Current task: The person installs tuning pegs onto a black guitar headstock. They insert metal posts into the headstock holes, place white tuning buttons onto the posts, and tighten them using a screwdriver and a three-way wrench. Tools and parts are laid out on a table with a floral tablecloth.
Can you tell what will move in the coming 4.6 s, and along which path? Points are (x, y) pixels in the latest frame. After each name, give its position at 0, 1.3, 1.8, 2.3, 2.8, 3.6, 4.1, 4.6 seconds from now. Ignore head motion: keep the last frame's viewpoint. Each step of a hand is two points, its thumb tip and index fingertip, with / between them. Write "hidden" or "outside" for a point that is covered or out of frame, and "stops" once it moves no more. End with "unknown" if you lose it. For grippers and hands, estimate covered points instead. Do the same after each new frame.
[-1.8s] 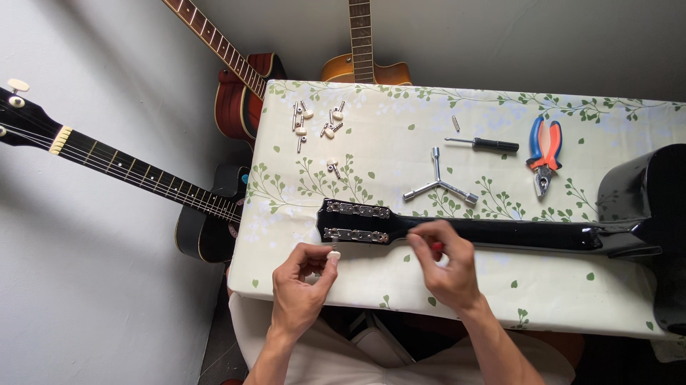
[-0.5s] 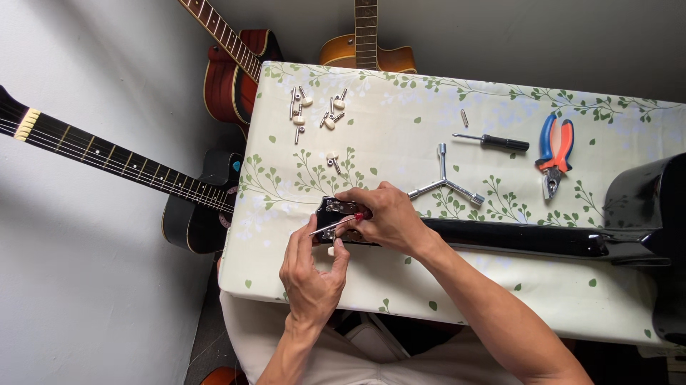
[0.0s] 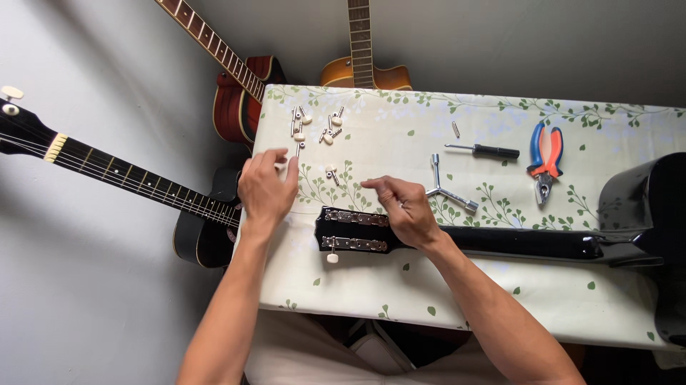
red-handled screwdriver: (402, 203) (369, 179) (408, 192) (395, 210) (405, 208) (406, 207) (406, 206) (392, 213)
metal tuning post: (298, 150) hidden (315, 244) (322, 253) hidden hidden hidden hidden
left hand: (295, 159)/(287, 154) (303, 240)/(297, 240) (307, 252)/(304, 247) (316, 258)/(323, 264) (327, 257)/(336, 248) (333, 258)/(339, 254) (326, 264)/(335, 259) (323, 261)/(328, 242)
right hand: (376, 186)/(363, 190) (365, 183)/(368, 176) (405, 194)/(404, 190) (392, 216)/(396, 209) (398, 214)/(399, 214) (397, 213)/(398, 214) (394, 213)/(396, 214) (353, 248)/(345, 248)

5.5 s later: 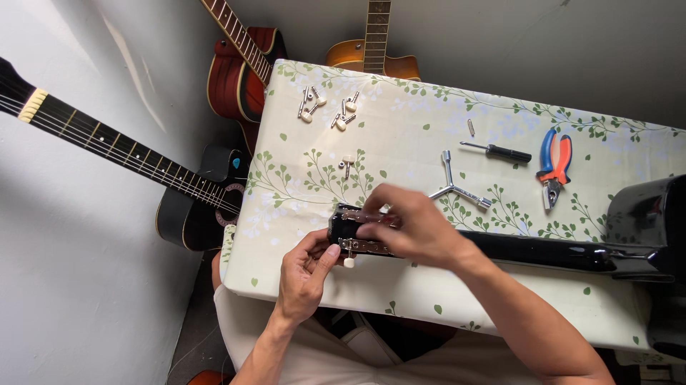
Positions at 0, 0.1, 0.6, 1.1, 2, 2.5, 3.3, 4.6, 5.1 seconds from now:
red-handled screwdriver: (386, 219) (419, 200) (417, 190) (383, 235) (364, 232) (400, 175) (394, 179) stops
black-handled screwdriver: (497, 152) (497, 152) (497, 152) (497, 152) (497, 152) (497, 152) (464, 187) (395, 235) (368, 241)
right hand: (360, 230)/(369, 219) (388, 205)/(394, 197) (411, 194)/(416, 192) (368, 245)/(368, 240) (355, 241)/(366, 242) (400, 180)/(395, 174) (468, 199)/(473, 184) (391, 241)/(400, 235) (361, 253)/(365, 239)

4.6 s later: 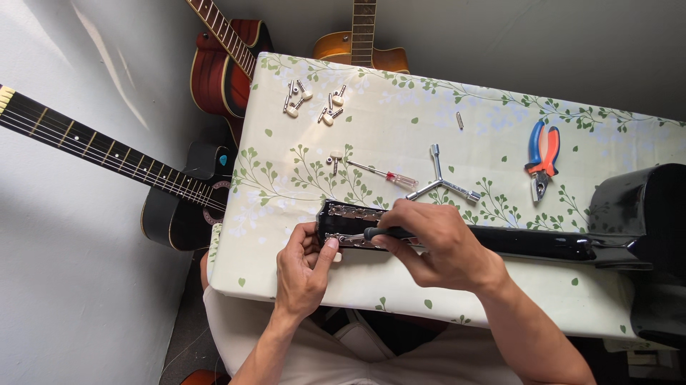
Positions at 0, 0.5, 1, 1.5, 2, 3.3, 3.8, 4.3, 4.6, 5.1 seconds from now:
black-handled screwdriver: (381, 232) (349, 239) hidden hidden hidden hidden hidden hidden hidden hidden
right hand: (377, 239)/(385, 233) (345, 253)/(349, 238) (341, 255)/(346, 238) (334, 252)/(335, 227) (369, 247)/(330, 236) (367, 243)/(334, 239) (343, 249)/(347, 230) (369, 251)/(338, 244) (357, 251)/(343, 237) (381, 247)/(374, 253)

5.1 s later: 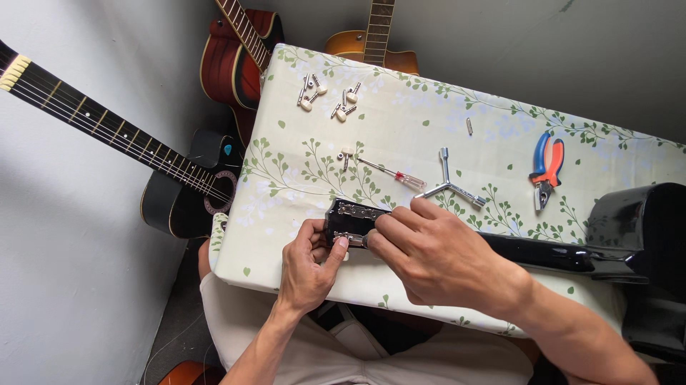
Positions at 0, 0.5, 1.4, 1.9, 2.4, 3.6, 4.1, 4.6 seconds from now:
black-handled screwdriver: hidden hidden (389, 233) (393, 236) (386, 246) (448, 211) (455, 215) (414, 256)
black acoustic guitar without strings: (563, 257) (561, 257) (555, 255) (553, 254) (561, 259) (581, 261) stops
tuning peg with white button: (308, 103) (308, 103) (308, 103) (308, 103) (308, 103) (310, 101) (343, 156) (385, 256)
left hand: (345, 240)/(337, 231) (344, 239)/(339, 232) (338, 234)/(339, 231) (336, 233)/(337, 232) (338, 234)/(339, 232) (315, 108)/(299, 102) (346, 159)/(334, 157) (382, 258)/(379, 262)
right hand: (397, 243)/(388, 249) (366, 252)/(345, 243) (351, 228)/(394, 256) (367, 211)/(383, 255) (357, 215)/(367, 264) (444, 195)/(440, 199) (448, 196)/(446, 199) (388, 245)/(388, 239)

